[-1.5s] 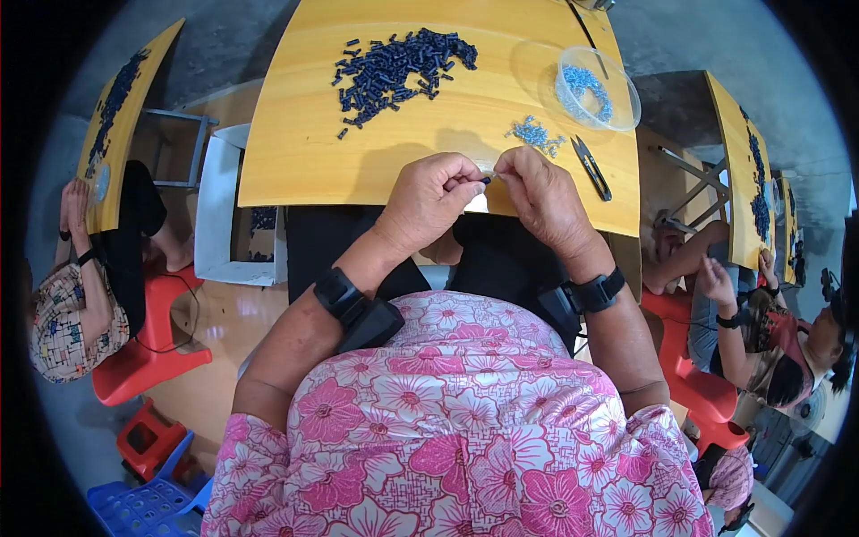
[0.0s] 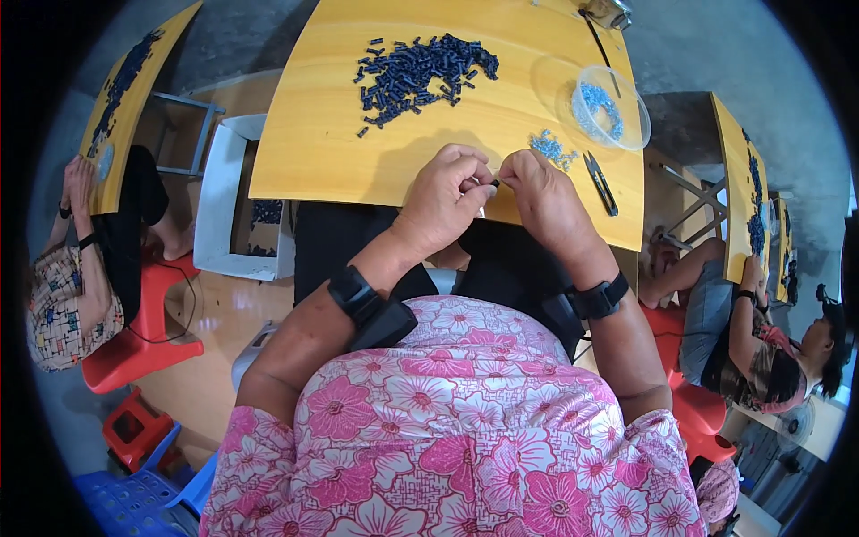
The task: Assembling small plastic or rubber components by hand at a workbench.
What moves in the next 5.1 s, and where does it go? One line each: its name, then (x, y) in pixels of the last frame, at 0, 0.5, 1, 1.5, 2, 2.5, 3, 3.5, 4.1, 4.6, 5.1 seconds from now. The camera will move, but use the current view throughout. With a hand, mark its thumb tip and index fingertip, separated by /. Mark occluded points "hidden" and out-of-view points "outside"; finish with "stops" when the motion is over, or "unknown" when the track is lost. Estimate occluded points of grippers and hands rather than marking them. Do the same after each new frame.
right hand: (513, 181)/(511, 175) (509, 181)/(507, 172) (508, 189)/(510, 177) (507, 191)/(507, 179) (506, 183)/(500, 164) (497, 201)/(488, 177) (511, 189)/(505, 158) (508, 180)/(498, 177) stops

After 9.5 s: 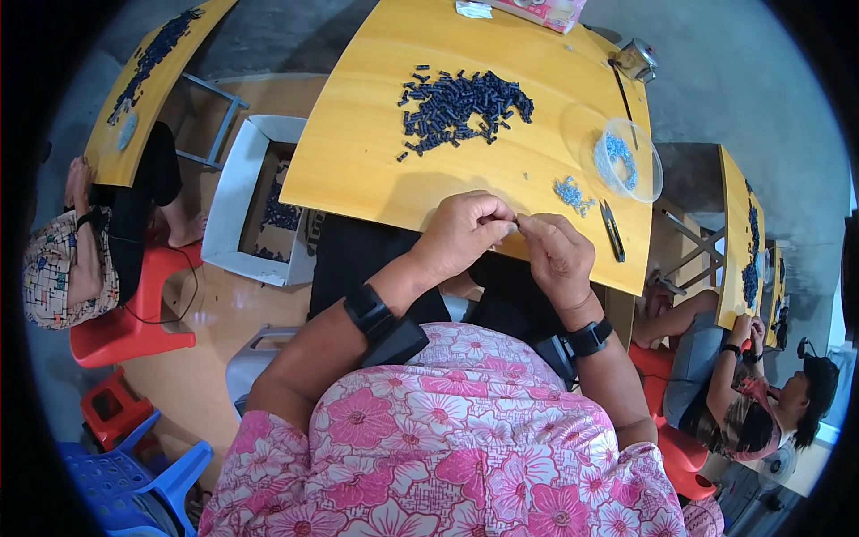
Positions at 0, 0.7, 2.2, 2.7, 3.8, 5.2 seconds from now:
small black plastic sleeve: (515, 222) (500, 206) (517, 260) stops
small black plastic cap: hidden (492, 142) (538, 257) (540, 259) (534, 259) (529, 257)
left hand: (506, 226)/(507, 225) (491, 215)/(488, 209) (513, 270)/(508, 263) (517, 273)/(513, 269) (521, 272)/(519, 273) (516, 269)/(520, 267)
right hand: (534, 232)/(525, 220) (497, 147)/(496, 146) (544, 259)/(529, 244) (546, 261)/(535, 246) (540, 263)/(533, 253) (533, 259)/(525, 246)

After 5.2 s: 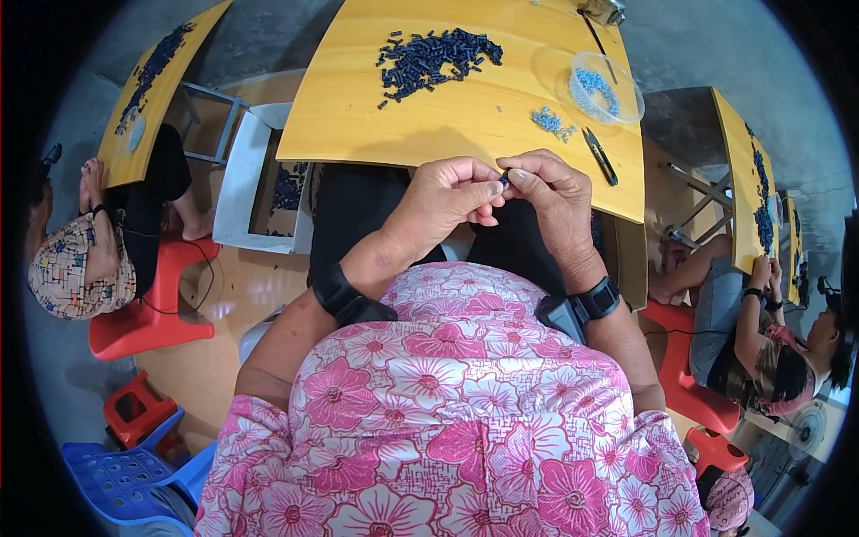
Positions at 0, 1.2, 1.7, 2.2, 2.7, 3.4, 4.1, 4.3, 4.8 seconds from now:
left hand: (496, 187)/(502, 188) (489, 179)/(492, 172) (490, 182)/(494, 170) (510, 198)/(507, 162) (515, 195)/(508, 168) (510, 201)/(507, 157) (491, 191)/(504, 174) (487, 170)/(500, 156) (474, 145)/(482, 132)
right hand: (512, 176)/(502, 164) (515, 161)/(490, 188) (509, 168)/(486, 187) (497, 191)/(488, 174) (498, 193)/(489, 174) (515, 191)/(511, 175) (653, 245)/(657, 239) (643, 210)/(642, 203) (508, 72)/(497, 63)

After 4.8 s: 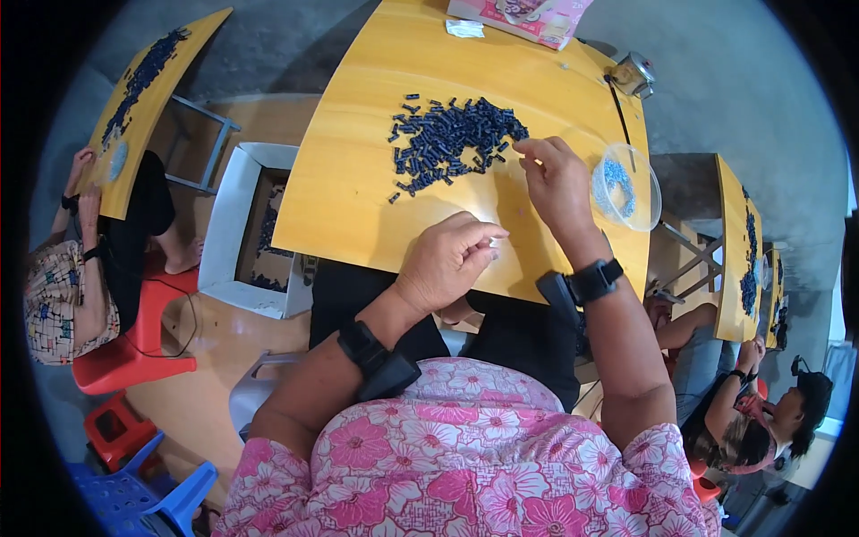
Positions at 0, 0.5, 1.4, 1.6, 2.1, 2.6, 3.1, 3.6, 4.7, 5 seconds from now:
small black plastic sleeve: hidden (503, 152) (495, 244) (496, 248) (511, 256) (507, 261) (497, 239) (501, 243) (498, 237) (498, 235)
tiny light blue insert: hidden hidden hidden hidden hidden hidden hidden (518, 211) (504, 233) (503, 233)
left hand: (488, 251)/(498, 237) (488, 252)/(502, 238) (488, 256)/(490, 245) (490, 260)/(493, 248) (502, 263)/(509, 259) (499, 268)/(500, 267) (489, 248)/(489, 243) (494, 252)/(492, 245) (489, 244)/(488, 241) (488, 242)/(487, 240)
right hand: (530, 162)/(521, 150) (505, 158)/(511, 157) (498, 249)/(501, 235) (501, 256)/(503, 243) (512, 265)/(512, 255) (512, 269)/(509, 260) (535, 222)/(539, 215) (527, 216)/(527, 214) (516, 240)/(514, 231) (512, 242)/(514, 231)

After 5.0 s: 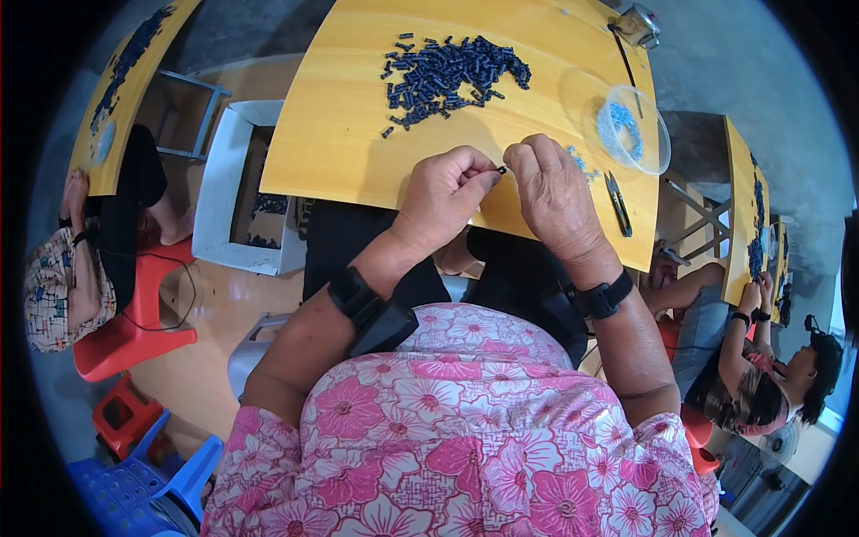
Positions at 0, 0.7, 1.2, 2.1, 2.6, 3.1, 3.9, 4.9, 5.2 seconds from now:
small black plastic sleeve: (501, 170) (501, 167) (498, 163) (491, 165) (496, 170) (496, 168) (497, 226) (531, 246) (534, 246)
small black plastic cap: hidden hidden hidden hidden (475, 107) (489, 130) (515, 205) (537, 227) (544, 234)
left hand: (490, 178)/(489, 177) (491, 174)/(491, 175) (488, 172)/(490, 174) (485, 175)/(487, 171) (489, 178)/(489, 172) (489, 177)/(489, 172) (494, 237)/(495, 231) (524, 256)/(522, 249) (527, 255)/(526, 251)
right hand: (516, 176)/(517, 165) (519, 171)/(510, 160) (508, 167)/(503, 157) (508, 167)/(503, 159) (487, 109)/(483, 103) (496, 134)/(496, 131) (519, 210)/(505, 196) unknown

